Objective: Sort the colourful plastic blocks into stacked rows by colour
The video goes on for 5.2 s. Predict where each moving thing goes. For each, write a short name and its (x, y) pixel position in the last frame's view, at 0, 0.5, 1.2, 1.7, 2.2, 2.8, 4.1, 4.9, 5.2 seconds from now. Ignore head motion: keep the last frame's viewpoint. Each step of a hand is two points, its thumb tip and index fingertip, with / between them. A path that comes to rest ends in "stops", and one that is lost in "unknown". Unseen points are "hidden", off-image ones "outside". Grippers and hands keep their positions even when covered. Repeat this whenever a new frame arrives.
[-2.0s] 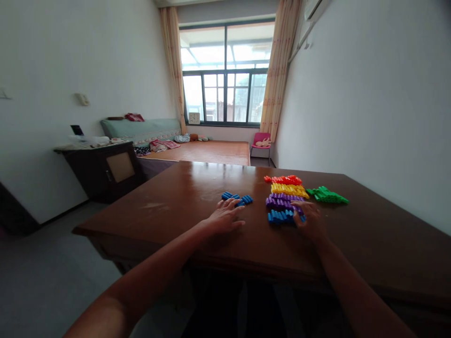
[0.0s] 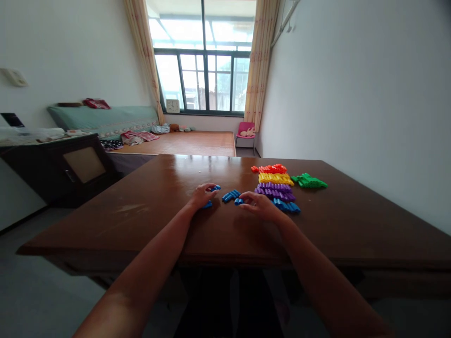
blue ridged plastic block: (239, 201) (293, 202) (310, 199) (304, 208) stops
blue ridged plastic block: (230, 195) (246, 194) (235, 194) (235, 194) (232, 195) (233, 197) (233, 200) (247, 194) (253, 191)
blue ridged plastic block: (207, 205) (207, 205) (207, 205) (207, 206) (223, 198) (218, 200) stops
left hand: (218, 192)/(217, 187) (248, 201)/(252, 191) (246, 197)/(252, 188) (212, 203)/(212, 194) (226, 203)/(227, 194) (221, 206)/(223, 198) stops
right hand: (244, 206)/(241, 198) (291, 206)/(288, 196) (307, 195)/(306, 193) (298, 193)/(300, 195) (234, 197)/(232, 190) (234, 199)/(232, 192) (231, 206)/(229, 197) unknown

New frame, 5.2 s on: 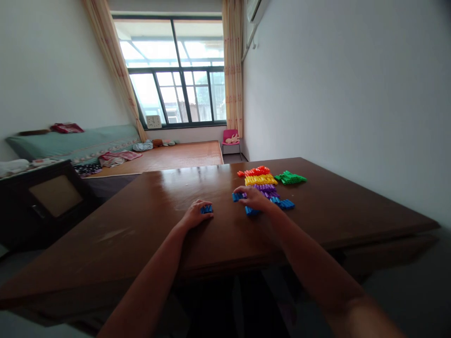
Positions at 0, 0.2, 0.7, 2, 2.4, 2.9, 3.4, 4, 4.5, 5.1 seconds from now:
bunch of blue plastic blocks: (268, 207) (268, 207) (268, 207) (268, 207) (268, 207) (268, 207) (268, 207) (261, 204) (221, 203) (210, 198)
bunch of purple plastic blocks: (264, 192) (264, 192) (264, 192) (264, 192) (264, 192) (264, 192) (264, 192) (257, 191) (217, 191) (204, 187)
blue ridged plastic block: (239, 196) (281, 192) (265, 202) (273, 198) hidden hidden hidden hidden hidden hidden
blue ridged plastic block: (206, 209) (209, 208) (209, 211) (256, 198) hidden hidden hidden hidden hidden hidden
left hand: (213, 215)/(212, 205) (215, 214)/(214, 205) (211, 220)/(212, 204) (255, 204)/(254, 196) (258, 206)/(256, 197) (235, 201)/(234, 197) (234, 203)/(235, 200) (258, 222)/(257, 195) (222, 212)/(221, 195) (207, 196)/(208, 185)
right hand: (247, 196)/(242, 189) (280, 198)/(274, 189) (260, 198)/(255, 194) (272, 202)/(267, 195) (270, 200)/(266, 193) (297, 185)/(292, 190) (299, 188)/(294, 192) (269, 189)/(269, 185) (228, 191)/(228, 187) (232, 172)/(225, 173)

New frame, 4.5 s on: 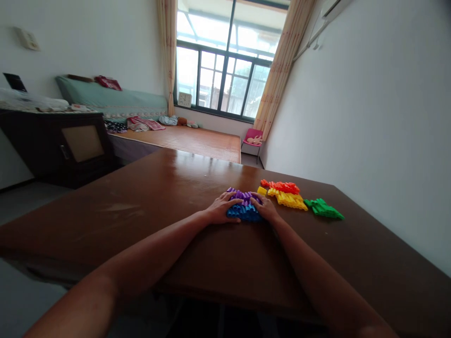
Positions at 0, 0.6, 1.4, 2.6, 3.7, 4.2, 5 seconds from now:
bunch of blue plastic blocks: (245, 213) (236, 205) (233, 215) stops
bunch of purple plastic blocks: (242, 196) (231, 189) (228, 186) (228, 186) (228, 186) (228, 186) (203, 180)
bunch of yellow plastic blocks: (288, 200) (288, 200) (256, 193) (241, 204) stops
bunch of orange plastic blocks: (282, 187) (282, 187) (282, 187) (278, 187) (247, 199) (247, 199) (238, 207)
bunch of green plastic blocks: (324, 208) (324, 208) (324, 208) (324, 208) (324, 208) (312, 203) (241, 194)
left hand: (240, 223)/(244, 201) (228, 197)/(232, 185) (218, 188)/(218, 184) (224, 193)/(224, 186) (223, 193)/(222, 184) (223, 193)/(222, 183) (228, 201)/(223, 184)
right hand: (251, 199)/(250, 194) (265, 181)/(254, 179) (266, 196)/(265, 192) (278, 178)/(281, 183) (299, 181)/(297, 180) (309, 194)/(311, 198) (226, 175)/(227, 176)

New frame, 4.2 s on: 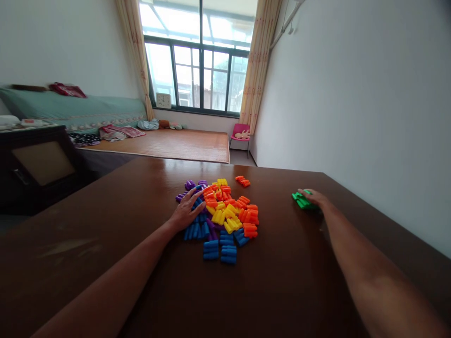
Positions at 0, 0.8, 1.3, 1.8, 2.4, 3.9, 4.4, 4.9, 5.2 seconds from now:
bunch of blue plastic blocks: (213, 240) (213, 240) (206, 270) (194, 230) (191, 234) (160, 230) stops
bunch of purple plastic blocks: (193, 192) (181, 193) (179, 192) (173, 191) (171, 192) (169, 186) (167, 186) (165, 188) (158, 192)
bunch of yellow plastic blocks: (226, 215) (226, 215) (226, 215) (207, 199) (189, 198) stops
bunch of orange plastic blocks: (233, 206) (222, 219) (217, 220) (221, 206) (204, 216) (204, 216) (204, 216) (204, 216) (201, 205)
bunch of green plastic blocks: (304, 199) (222, 204) (221, 207) (221, 207) (221, 207) (221, 207) (218, 206) stops
orange ridged plastic block: hidden hidden hidden hidden hidden (224, 237) (224, 237) (224, 237) (258, 231)
left hand: (204, 204)/(204, 192) (211, 213)/(205, 193) (206, 206)/(203, 192) (198, 197)/(203, 194) (207, 204)/(213, 202) (174, 200)/(176, 192) (173, 200)/(175, 192) (168, 192)/(172, 187) (221, 235)/(228, 225)
right hand: (299, 189)/(302, 193) (205, 184)/(208, 183) (234, 295)/(227, 246) (211, 209)/(210, 198) (269, 250)/(267, 215) (204, 174)/(204, 176) unknown

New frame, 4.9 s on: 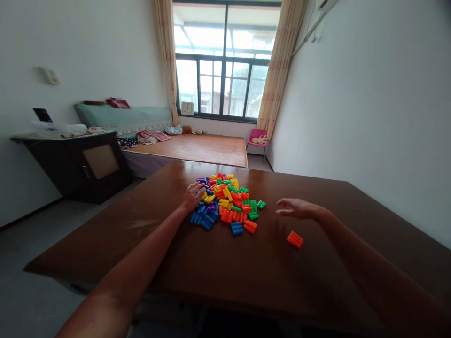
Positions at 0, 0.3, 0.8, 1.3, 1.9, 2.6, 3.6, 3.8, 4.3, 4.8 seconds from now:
bunch of blue plastic blocks: (204, 217) (204, 217) (201, 221) (206, 223) (206, 223) (206, 223) (204, 207) (209, 205) stops
bunch of yellow plastic blocks: (223, 195) (223, 195) (218, 191) (219, 191) (231, 196) (232, 199) stops
bunch of orange plastic blocks: (235, 210) (233, 201) (230, 200) (229, 204) (231, 211) (233, 215) stops
bunch of green plastic blocks: (247, 202) (247, 202) (242, 194) (242, 197) (244, 192) stops
orange ridged plastic block: (295, 239) (283, 228) hidden hidden hidden hidden hidden hidden hidden hidden
left hand: (205, 189)/(207, 185) (252, 226)/(257, 219) (218, 212)/(226, 210) (204, 190)/(200, 187) (217, 200)/(222, 197) (209, 187)/(212, 185) (200, 212)/(200, 200) (208, 193)/(207, 187) (201, 178)/(202, 178) (197, 183)/(202, 186)
right hand: (277, 212)/(275, 206) (281, 235)/(276, 223) (241, 206)/(239, 196) (262, 201)/(260, 195) (253, 208)/(250, 202) (255, 204)/(250, 201) (256, 206)/(251, 203) (256, 206)/(251, 204) (260, 199)/(258, 194) (243, 195)/(240, 193)

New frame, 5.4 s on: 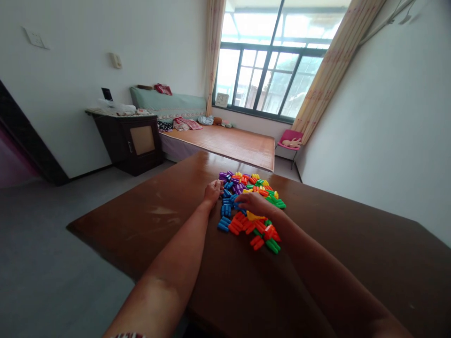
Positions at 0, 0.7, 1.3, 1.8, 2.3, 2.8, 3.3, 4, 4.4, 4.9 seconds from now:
blue ridged plastic block: (237, 203) (305, 205) (297, 201) (302, 203) (307, 205) (312, 205) stops
blue ridged plastic block: hidden hidden hidden hidden hidden hidden hidden (230, 200) (330, 204) (323, 207)
right hand: (240, 206)/(237, 203) (312, 202)/(310, 201) (303, 202)/(304, 197) (310, 201)/(310, 201) (306, 205)/(310, 202) (310, 203)/(316, 205) (310, 199)/(318, 198) (235, 207)/(227, 198) (323, 199)/(331, 203) (325, 209)/(326, 205)

